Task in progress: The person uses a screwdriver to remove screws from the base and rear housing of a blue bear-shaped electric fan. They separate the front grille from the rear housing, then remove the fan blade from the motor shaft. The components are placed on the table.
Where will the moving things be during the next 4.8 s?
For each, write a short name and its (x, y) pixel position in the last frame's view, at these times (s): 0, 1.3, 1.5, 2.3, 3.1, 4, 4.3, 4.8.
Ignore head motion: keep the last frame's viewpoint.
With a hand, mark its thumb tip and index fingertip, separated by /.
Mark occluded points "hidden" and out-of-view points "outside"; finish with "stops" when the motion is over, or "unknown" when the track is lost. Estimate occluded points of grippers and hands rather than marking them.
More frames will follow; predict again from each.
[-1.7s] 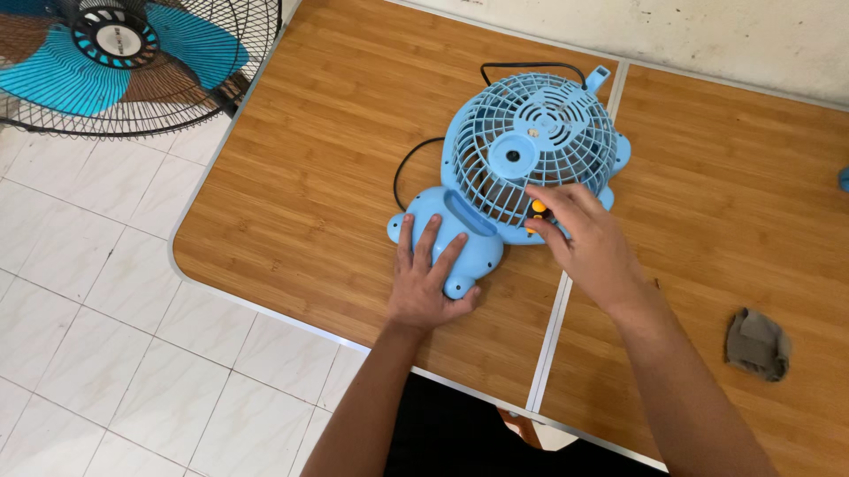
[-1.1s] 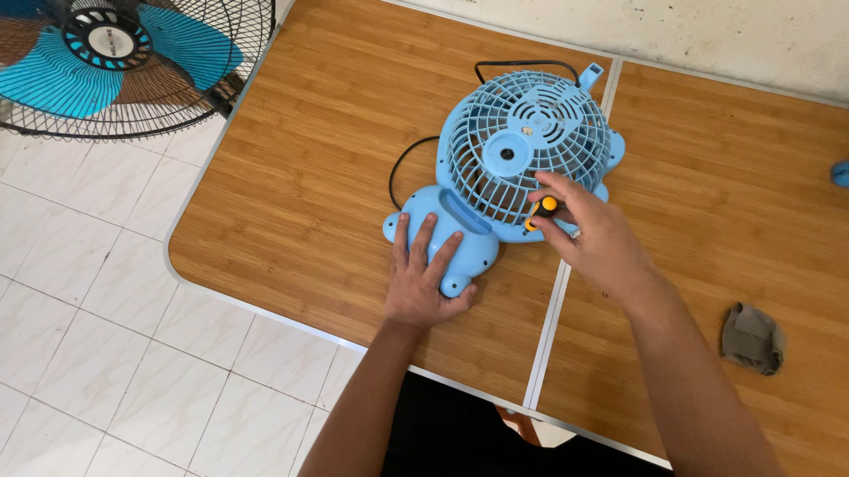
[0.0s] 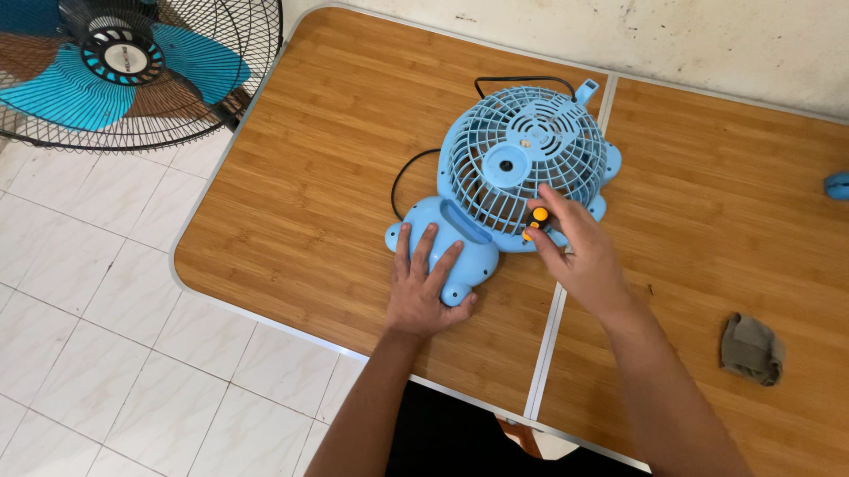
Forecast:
right hand: (525, 233)/(538, 187) (527, 243)/(522, 217) (523, 237)/(520, 211) (536, 235)/(527, 200) (533, 231)/(532, 195) (540, 232)/(538, 199) (528, 234)/(533, 208) (528, 234)/(526, 219)

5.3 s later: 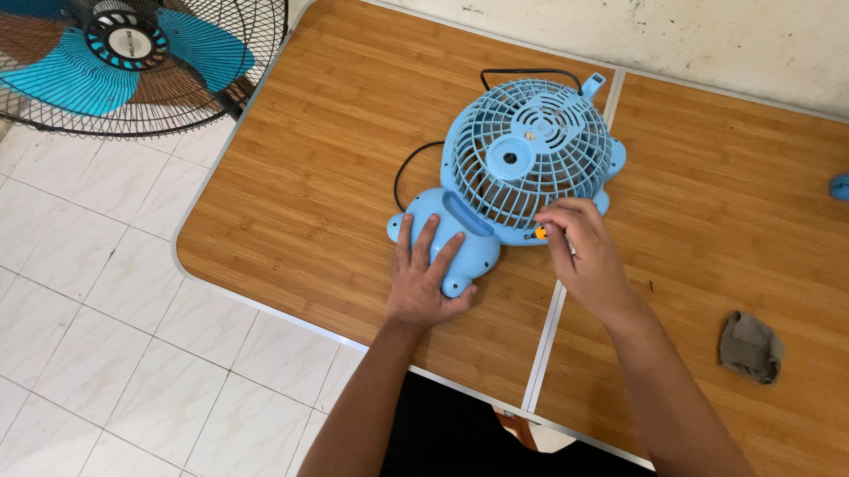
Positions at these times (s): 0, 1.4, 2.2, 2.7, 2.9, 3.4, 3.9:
orange and black screwdriver: (549, 232) hidden hidden hidden hidden hidden (614, 326)
small metal screw: (527, 237) hidden (553, 238) (582, 265) (592, 275) (618, 298) hidden
left hand: (473, 286)/(462, 238) (473, 283)/(464, 236) (472, 285)/(463, 238) (469, 278)/(458, 232) (467, 276)/(459, 231) (561, 344)/(571, 316) (575, 360)/(573, 327)
right hand: (544, 226)/(537, 215) (532, 244)/(533, 239) (547, 240)/(552, 237) (616, 300)/(624, 296) (620, 303)/(627, 300) (628, 301)/(632, 297) (611, 324)/(625, 308)

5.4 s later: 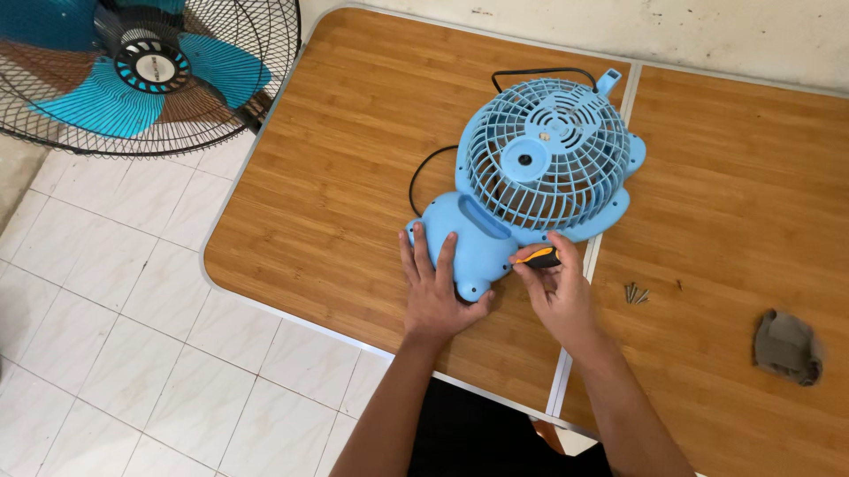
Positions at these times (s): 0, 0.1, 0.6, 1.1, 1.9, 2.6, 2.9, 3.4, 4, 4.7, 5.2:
orange and black screwdriver: (539, 257) (533, 258) (516, 252) (517, 262) (516, 253) (506, 255) (504, 253) stops
right hand: (518, 269)/(548, 232) (513, 271)/(537, 231) (501, 268)/(504, 250) (504, 271)/(514, 262) (493, 266)/(504, 249) (489, 277)/(489, 235) (498, 272)/(480, 228) (500, 271)/(490, 242) (497, 273)/(484, 240) (498, 266)/(479, 233) (503, 259)/(484, 234)

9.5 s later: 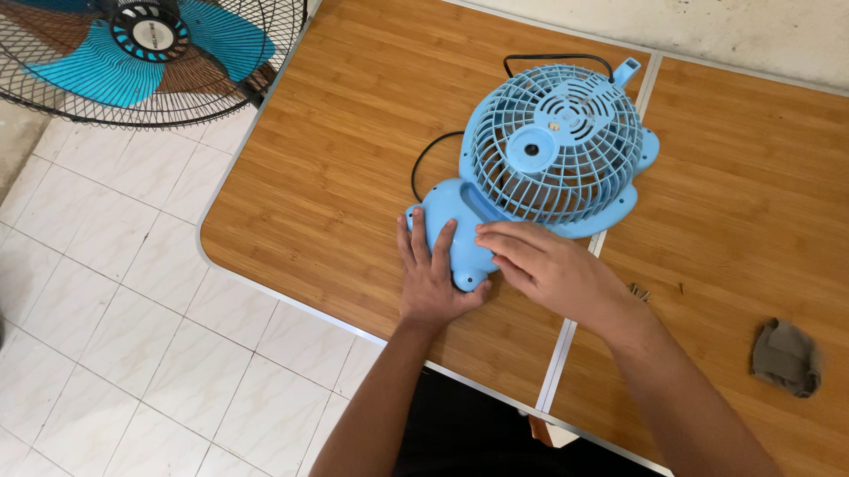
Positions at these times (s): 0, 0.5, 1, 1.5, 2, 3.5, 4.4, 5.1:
blue bear-shaped electric fan: (532, 171) (532, 171) (532, 171) (532, 171) (532, 171) (532, 171) (540, 171) (555, 169)
orange and black screwdriver: (507, 245) (507, 245) (513, 237) (518, 235) (517, 239) (661, 296) (611, 283) (615, 296)
left hand: (490, 279)/(451, 220) (491, 280)/(451, 220) (491, 278)/(451, 217) (491, 279)/(452, 218) (492, 277)/(451, 217) (488, 274)/(450, 216) (495, 275)/(429, 209) (492, 273)/(410, 224)
right hand: (494, 266)/(477, 240) (504, 254)/(490, 221) (507, 254)/(493, 211) (512, 246)/(500, 217) (517, 246)/(495, 227) (673, 311)/(692, 301) (593, 292)/(617, 273) (519, 268)/(500, 225)

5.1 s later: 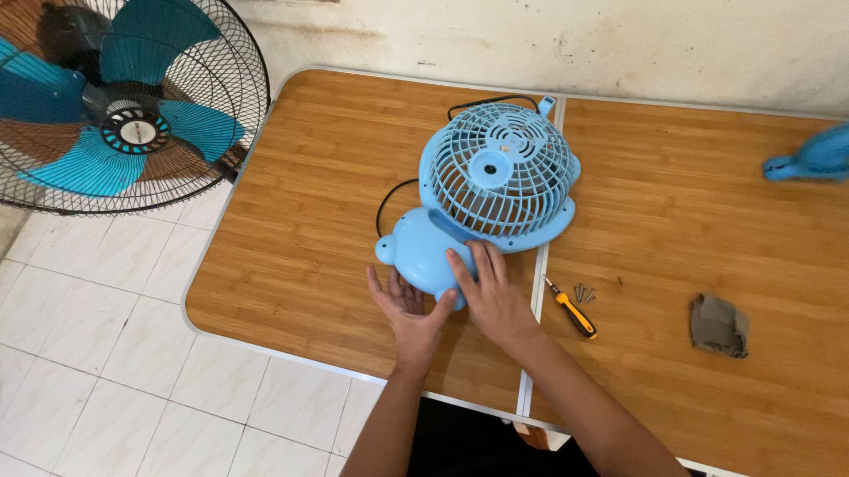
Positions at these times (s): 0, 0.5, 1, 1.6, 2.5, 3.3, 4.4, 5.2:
blue bear-shaped electric fan: (482, 197) (505, 201) (524, 190) (558, 170) (667, 170) (703, 194) (706, 190) (708, 181)
left hand: (452, 294)/(376, 264) (485, 286)/(433, 262) (512, 288)/(449, 263) (551, 285)/(487, 250) (592, 276)/(602, 242) (620, 284)/(644, 245) (613, 274)/(649, 238) (640, 292)/(658, 243)
right hand: (475, 287)/(451, 250) (491, 298)/(504, 249) (527, 275)/(531, 253) (563, 257)/(544, 252) (638, 241)/(605, 228) (700, 263)/(653, 240) (636, 307)/(635, 290) (712, 272)/(760, 262)

